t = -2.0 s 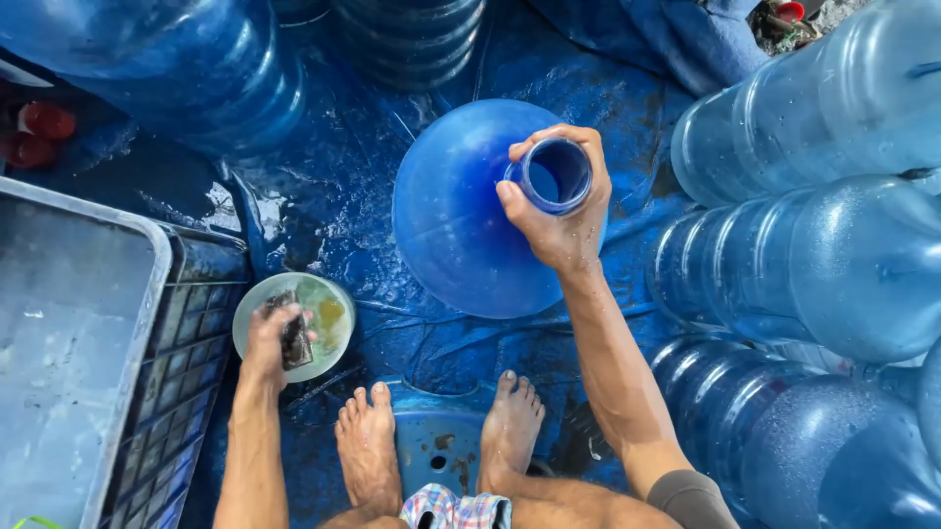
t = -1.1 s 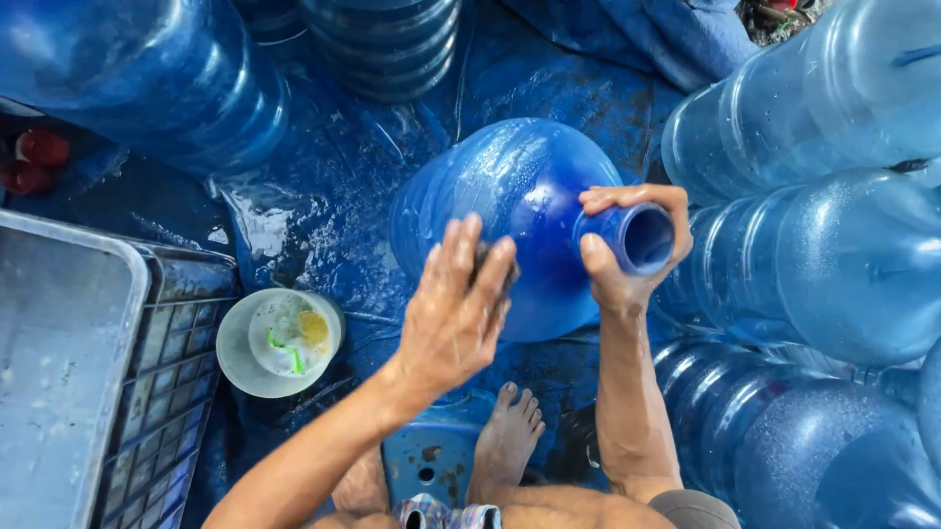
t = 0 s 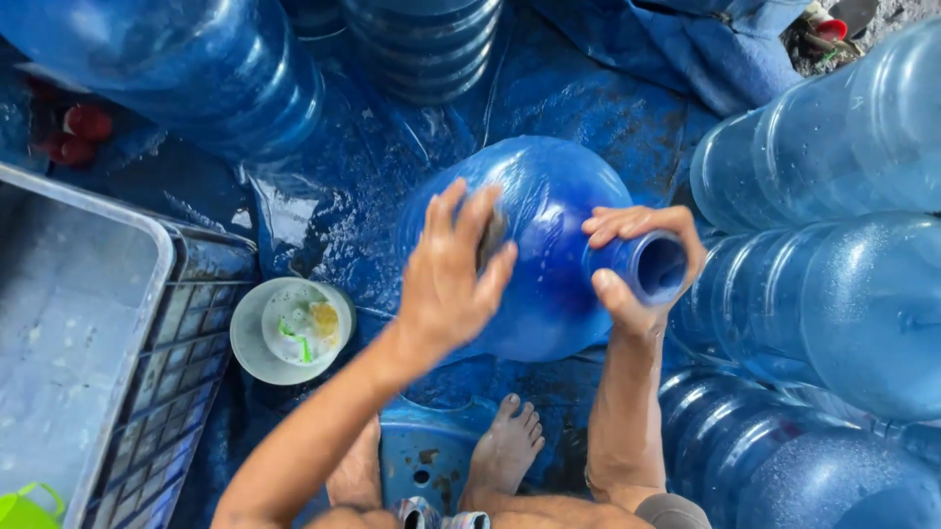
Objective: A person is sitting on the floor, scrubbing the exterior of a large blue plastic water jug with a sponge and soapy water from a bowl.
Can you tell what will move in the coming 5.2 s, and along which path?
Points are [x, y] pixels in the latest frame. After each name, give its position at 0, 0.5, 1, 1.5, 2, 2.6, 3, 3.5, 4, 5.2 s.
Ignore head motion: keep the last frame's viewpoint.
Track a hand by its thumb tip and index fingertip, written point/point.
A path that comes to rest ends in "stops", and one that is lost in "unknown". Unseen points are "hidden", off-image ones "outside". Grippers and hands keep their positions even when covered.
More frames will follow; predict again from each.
large dark blue water jug: [529, 250] [533, 238] [510, 226] [469, 207] [464, 195] [466, 193] [443, 225] [435, 212] [439, 214] [464, 225]
dark scrubbing sponge: [490, 235] [472, 254] [445, 247] [480, 252] [440, 200] [473, 266] [414, 174] [469, 290] [455, 279] [464, 314]
left hand: [512, 247]/[497, 189] [504, 264]/[473, 200] [473, 259]/[434, 191] [495, 275]/[468, 215] [445, 225]/[433, 175] [471, 293]/[478, 262] [418, 205]/[410, 166] [449, 308]/[474, 297] [438, 310]/[459, 283] [456, 337]/[470, 313]
right hand: [588, 272]/[626, 239] [642, 252]/[681, 219] [593, 222]/[637, 191] [504, 183]/[548, 157] [468, 147]/[511, 111] [474, 146]/[516, 115] [446, 202]/[476, 165] [447, 192]/[479, 142] [441, 195]/[511, 123] [477, 204]/[509, 165]

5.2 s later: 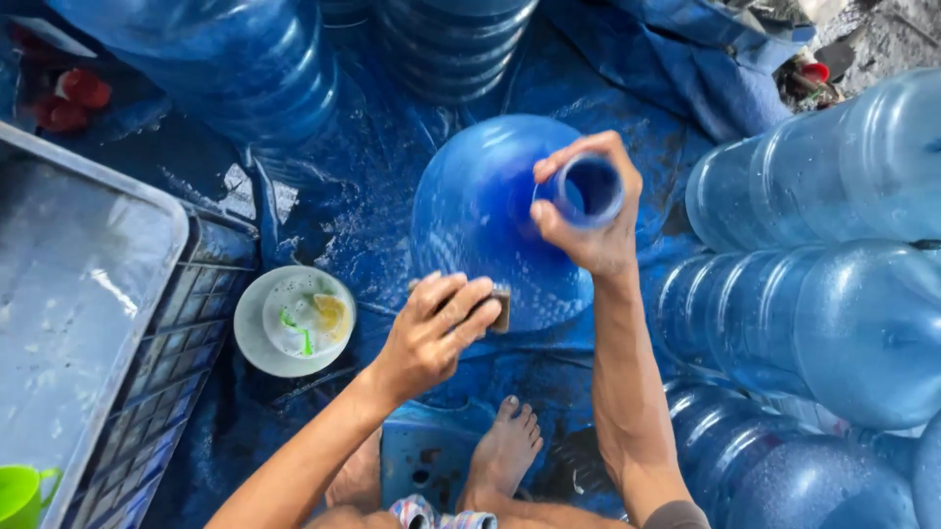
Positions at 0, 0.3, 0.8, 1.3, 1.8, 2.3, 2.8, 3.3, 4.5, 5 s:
large dark blue water jug: [507, 220] [507, 235] [509, 214] [527, 230] [527, 242] [521, 250] [538, 246] [539, 240] [561, 217] [561, 228]
dark scrubbing sponge: [496, 309] [478, 178] [482, 229] [496, 231] [512, 194] [520, 196] [508, 200] [482, 183] [475, 168] [482, 135]
left hand: [486, 331]/[502, 308] [473, 203]/[478, 167] [463, 259]/[481, 225] [484, 257]/[496, 219] [504, 225]/[523, 182] [509, 217]/[529, 181] [503, 227]/[505, 186] [480, 212]/[475, 174] [495, 176]/[463, 120] [497, 144]/[475, 101]
right hand: [524, 201]/[556, 166] [525, 225]/[553, 187] [529, 161]/[571, 136] [554, 214]/[591, 190] [557, 237]/[592, 204] [568, 239]/[603, 202] [638, 205]/[674, 192] [641, 201]/[680, 181] [662, 172]/[690, 154] [663, 193]/[683, 160]

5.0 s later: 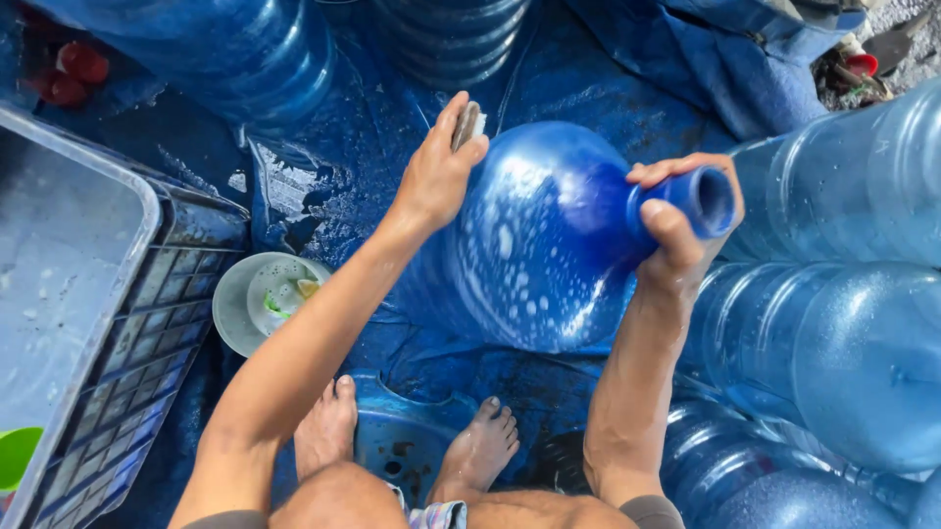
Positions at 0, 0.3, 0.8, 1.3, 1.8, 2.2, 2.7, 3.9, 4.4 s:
large dark blue water jug: [537, 238] [541, 214] [512, 249] [492, 263] [495, 269] [510, 263] [505, 260] [508, 273] [504, 275]
dark scrubbing sponge: [468, 129] [485, 229] [464, 203] [420, 263] [446, 192] [443, 238] [432, 218] [453, 306] [461, 265]
left hand: [481, 140]/[464, 92] [515, 247]/[474, 178] [482, 219]/[454, 147] [439, 284]/[413, 212] [466, 215]/[431, 132] [463, 254]/[433, 180] [450, 235]/[414, 166] [469, 330]/[446, 255] [473, 291]/[455, 221]
right hand: [648, 208]/[675, 172] [684, 154]/[712, 133] [637, 236]/[671, 199] [617, 233]/[673, 227] [604, 298]/[651, 276] [636, 290]/[678, 262] [629, 286]/[671, 260] [670, 295]/[704, 266] [650, 293]/[687, 259]

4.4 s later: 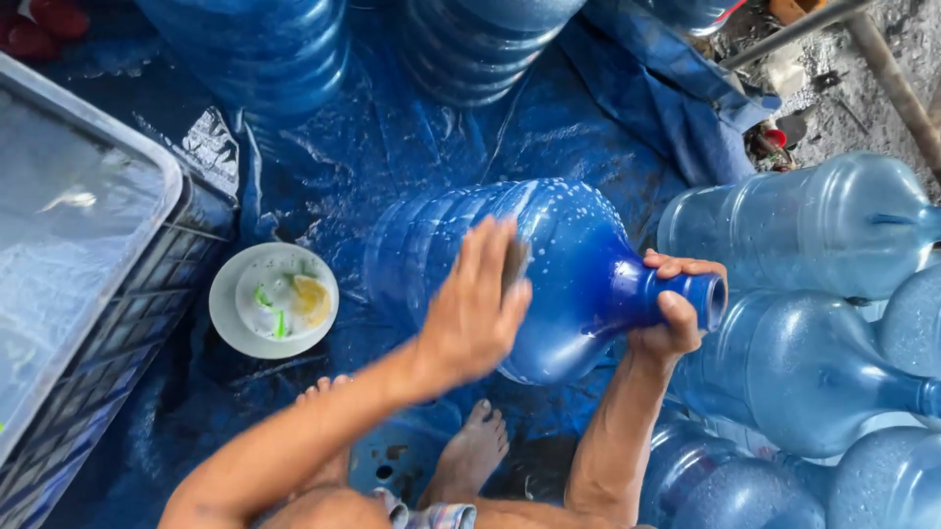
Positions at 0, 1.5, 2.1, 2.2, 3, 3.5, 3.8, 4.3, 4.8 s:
large dark blue water jug: [529, 279] [526, 277] [522, 276] [532, 272] [533, 272] [539, 241] [539, 237] [494, 224] [504, 225]
dark scrubbing sponge: [513, 264] [493, 254] [489, 165] [494, 203] [484, 177] [477, 179] [463, 195] [457, 203] [478, 266]
left hand: [522, 289]/[511, 224] [508, 281]/[492, 214] [498, 186]/[497, 140] [501, 229]/[498, 170] [492, 196]/[481, 142] [489, 201]/[464, 139] [478, 217]/[449, 162] [477, 228]/[451, 163] [472, 299]/[484, 250]
right hand: [665, 300]/[693, 273] [671, 299]/[695, 272] [593, 313]/[629, 283] [623, 298]/[656, 270] [611, 295]/[643, 267] [630, 240]/[665, 222] [626, 235]/[663, 224] [509, 200]/[542, 182] [513, 220]/[538, 187]

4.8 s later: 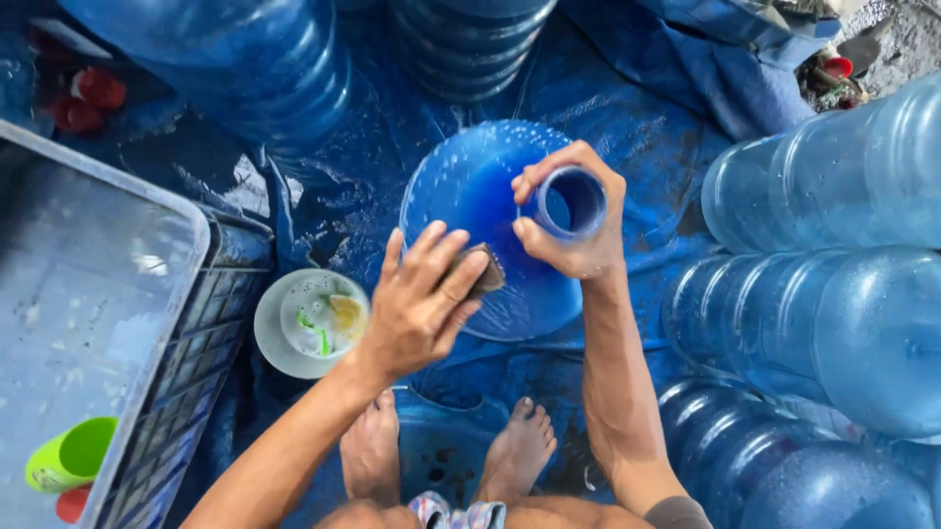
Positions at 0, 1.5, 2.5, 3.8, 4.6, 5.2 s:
large dark blue water jug: [497, 228] [542, 210] [543, 243] [586, 256] [567, 209] [568, 218]
dark scrubbing sponge: [482, 270] [499, 247] [548, 334] [524, 241] [493, 191] [535, 298]
left hand: [481, 304]/[485, 254] [474, 268]/[497, 241] [533, 353]/[558, 340] [508, 266]/[521, 233] [486, 219]/[487, 185] [516, 320]/[540, 299]
right hand: [504, 223]/[528, 184] [560, 185]/[599, 137] [552, 210]/[602, 197] [649, 233]/[683, 213] [649, 165]/[699, 164] [573, 251]/[627, 203]

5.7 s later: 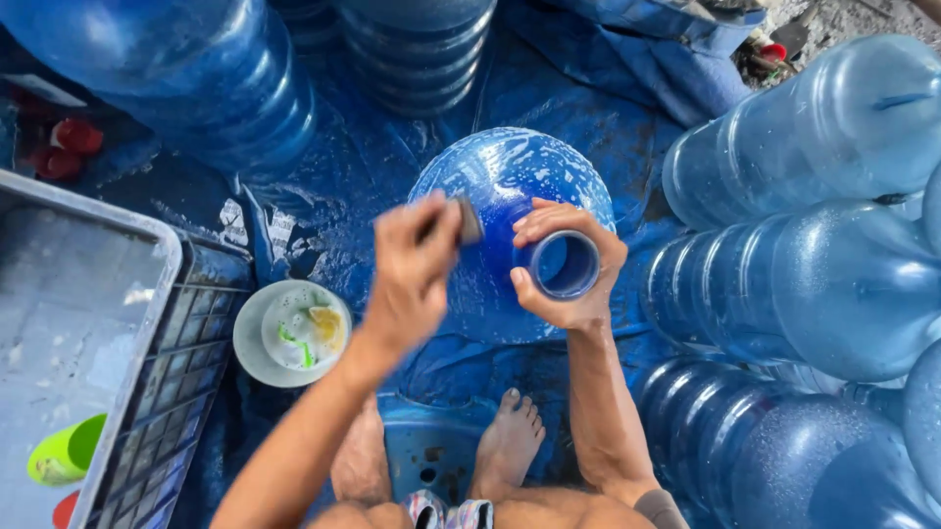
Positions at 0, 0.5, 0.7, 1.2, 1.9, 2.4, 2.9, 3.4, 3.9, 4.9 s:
large dark blue water jug: [510, 235] [508, 214] [512, 209] [505, 232] [509, 248] [509, 261] [521, 253] [523, 244] [503, 259] [506, 254]
dark scrubbing sponge: [463, 220] [476, 221] [513, 278] [488, 290] [449, 187] [442, 193] [456, 198] [442, 197] [437, 193] [466, 254]
left hand: [444, 245]/[461, 213] [454, 247]/[476, 215] [497, 301]/[522, 282] [462, 322]/[490, 288] [441, 213]/[445, 177] [435, 217]/[436, 181] [453, 224]/[456, 187] [443, 225]/[434, 188] [441, 211]/[432, 165] [485, 276]/[457, 214]
right hand: [506, 268]/[529, 241] [526, 204]/[570, 174] [529, 196]/[576, 176] [519, 240]/[556, 224] [567, 269]/[595, 239] [578, 305]/[593, 272] [617, 281]/[636, 242] [622, 265]/[645, 227] [616, 219]/[643, 195] [657, 206]/[679, 190]

